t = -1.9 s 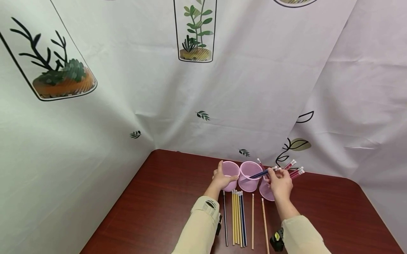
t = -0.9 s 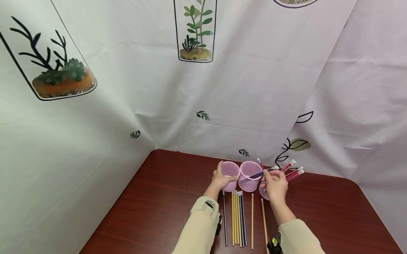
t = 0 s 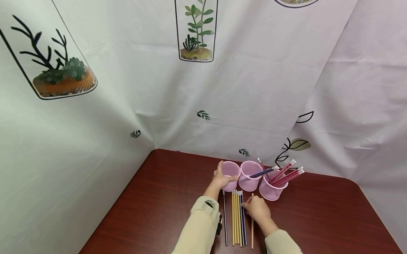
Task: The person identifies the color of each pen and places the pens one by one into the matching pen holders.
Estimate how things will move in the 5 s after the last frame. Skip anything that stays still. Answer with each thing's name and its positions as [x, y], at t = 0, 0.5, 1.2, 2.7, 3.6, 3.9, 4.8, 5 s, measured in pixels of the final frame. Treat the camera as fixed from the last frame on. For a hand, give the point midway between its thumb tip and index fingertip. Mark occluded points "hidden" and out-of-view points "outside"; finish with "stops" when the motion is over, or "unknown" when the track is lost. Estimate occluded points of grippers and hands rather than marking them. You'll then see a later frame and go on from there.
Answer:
dark blue pencil: [244, 219] [245, 218] [245, 218] [249, 198] [252, 192] [253, 189] [262, 171] [264, 167]
right hand: [243, 210] [245, 212] [244, 211] [247, 191] [251, 183] [253, 181] [267, 166] [271, 164]

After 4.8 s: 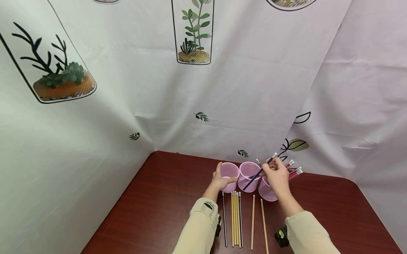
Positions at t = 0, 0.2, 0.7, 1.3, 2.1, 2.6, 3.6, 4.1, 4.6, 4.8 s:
right hand: [265, 167] [269, 164] [275, 165] [271, 173] [267, 175] [261, 181] [241, 209] [241, 212] [243, 204] [243, 202]

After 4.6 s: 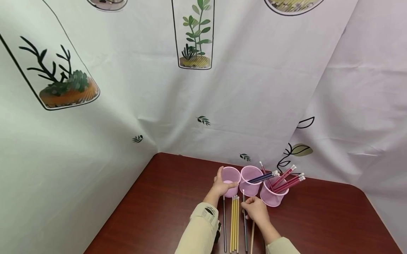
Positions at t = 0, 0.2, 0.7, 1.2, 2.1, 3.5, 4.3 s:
dark blue pencil: [245, 221] [247, 220] [247, 215] [250, 207] [255, 193] [268, 174] [265, 177]
right hand: [243, 208] [244, 207] [245, 202] [251, 193] [263, 184] [282, 170] [276, 177]

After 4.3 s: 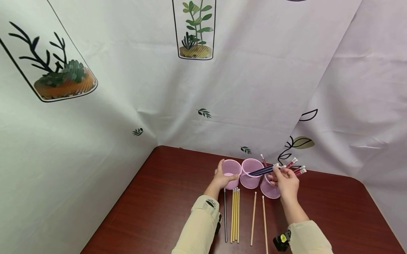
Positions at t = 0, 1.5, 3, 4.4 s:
dark blue pencil: [225, 215] [225, 215] [235, 217] [250, 199]
right hand: [277, 170] [265, 180] [233, 216] [247, 194]

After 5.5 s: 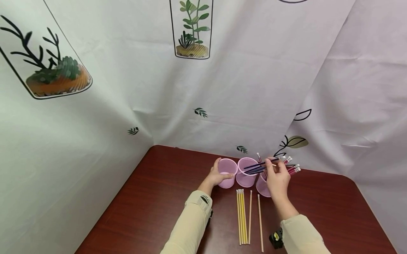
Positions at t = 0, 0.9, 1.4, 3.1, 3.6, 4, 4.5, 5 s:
dark blue pencil: [265, 163] [264, 169] [261, 170] stops
left hand: [224, 168] [225, 168] [224, 168] [212, 187] [235, 212] stops
right hand: [266, 161] [267, 170] [265, 171] [273, 180] stops

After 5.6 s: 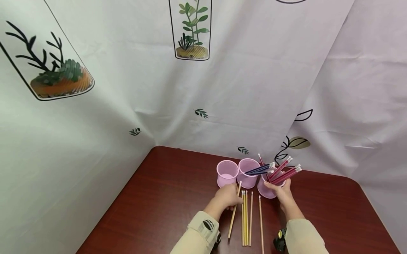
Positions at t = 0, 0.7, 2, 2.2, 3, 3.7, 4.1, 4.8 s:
yellow pencil: [235, 210] [237, 195] [231, 170] [228, 166] [220, 160] [220, 169] [219, 170] [218, 172]
left hand: [237, 202] [237, 185] [226, 157] [222, 154] [209, 148] [211, 163] [214, 168] [213, 172]

